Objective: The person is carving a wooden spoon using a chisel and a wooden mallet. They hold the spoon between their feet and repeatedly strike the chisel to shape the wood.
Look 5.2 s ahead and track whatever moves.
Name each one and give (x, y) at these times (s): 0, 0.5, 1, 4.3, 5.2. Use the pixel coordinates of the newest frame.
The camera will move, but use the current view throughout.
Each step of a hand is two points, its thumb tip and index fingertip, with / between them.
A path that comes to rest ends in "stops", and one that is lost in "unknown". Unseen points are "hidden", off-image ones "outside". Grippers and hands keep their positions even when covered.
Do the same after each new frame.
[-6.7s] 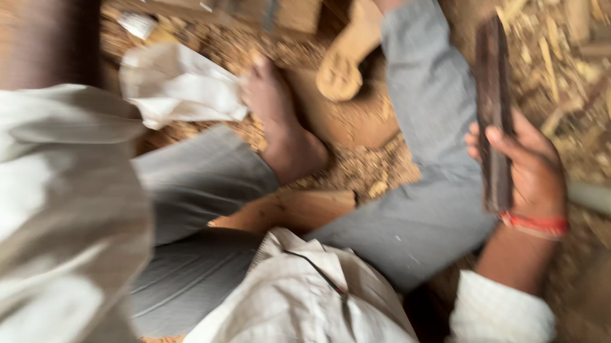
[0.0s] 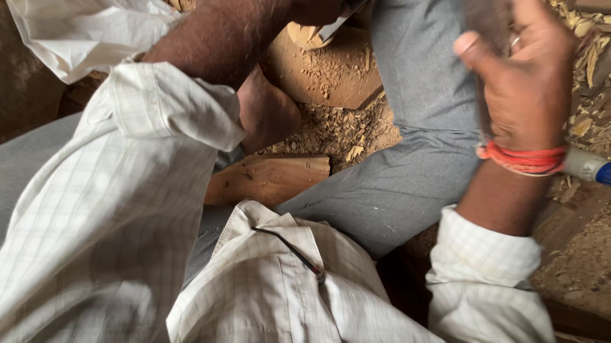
dark wooden mallet stick: (488, 43) (426, 45) (459, 64) (439, 75) (471, 97)
right hand: (451, 32)/outside (414, 83)/(452, 27) (442, 87)/(467, 44) (395, 118)/(446, 91) (426, 123)/(462, 95)

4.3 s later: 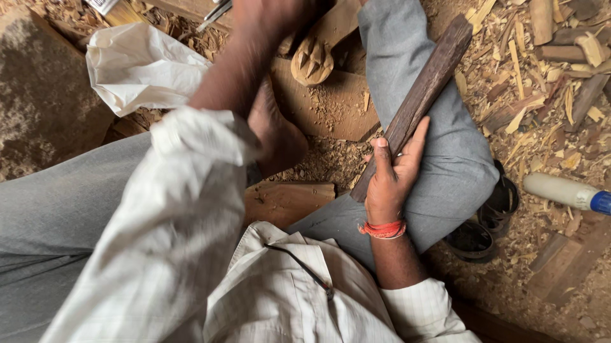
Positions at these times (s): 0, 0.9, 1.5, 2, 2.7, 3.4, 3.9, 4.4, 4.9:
dark wooden mallet stick: (416, 105) (443, 123) (447, 93) (423, 111) (401, 89) (428, 94) (419, 110) (407, 108) (403, 106)
flat steel chisel: hidden (351, 105) (351, 76) (349, 81) (348, 71) (351, 79) (341, 86) stops
left hand: (332, 20)/(293, 10) (388, 121)/(374, 104) (386, 75)/(377, 86) (387, 82)/(374, 90) (384, 60)/(376, 76) (389, 76)/(378, 76) (377, 85)/(364, 98) (373, 78)/(362, 91) (372, 80)/(361, 96)
right hand: (379, 142)/(425, 118) (404, 146)/(437, 122) (388, 136)/(416, 123) (377, 139)/(416, 123) (362, 135)/(399, 111) (386, 131)/(426, 111) (368, 146)/(415, 130) (358, 145)/(407, 127) (362, 144)/(402, 124)

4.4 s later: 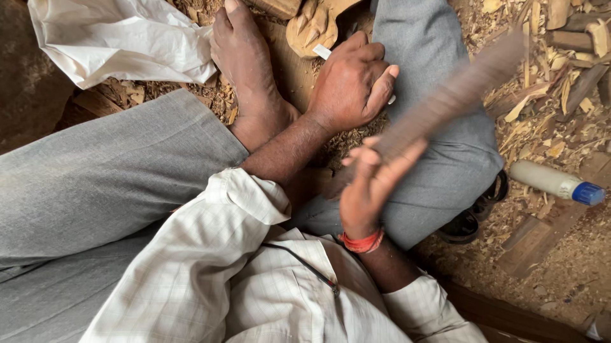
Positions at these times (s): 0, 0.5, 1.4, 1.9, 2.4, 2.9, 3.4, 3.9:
dark wooden mallet stick: (432, 112) (426, 110) (433, 106) (445, 98) (413, 113) (400, 112) (413, 122) (417, 123)
flat steel chisel: (353, 73) (349, 74) (391, 67) (460, 57) outside outside outside outside
left hand: (396, 74)/(378, 86) (395, 76)/(376, 91) (341, 29)/(336, 32) outside outside outside outside outside
right hand: (374, 151)/(426, 132) (377, 149)/(419, 128) (386, 143)/(426, 121) (403, 135)/(437, 110) (386, 146)/(419, 113) (375, 148)/(406, 111) (386, 153)/(419, 118) (390, 153)/(422, 118)

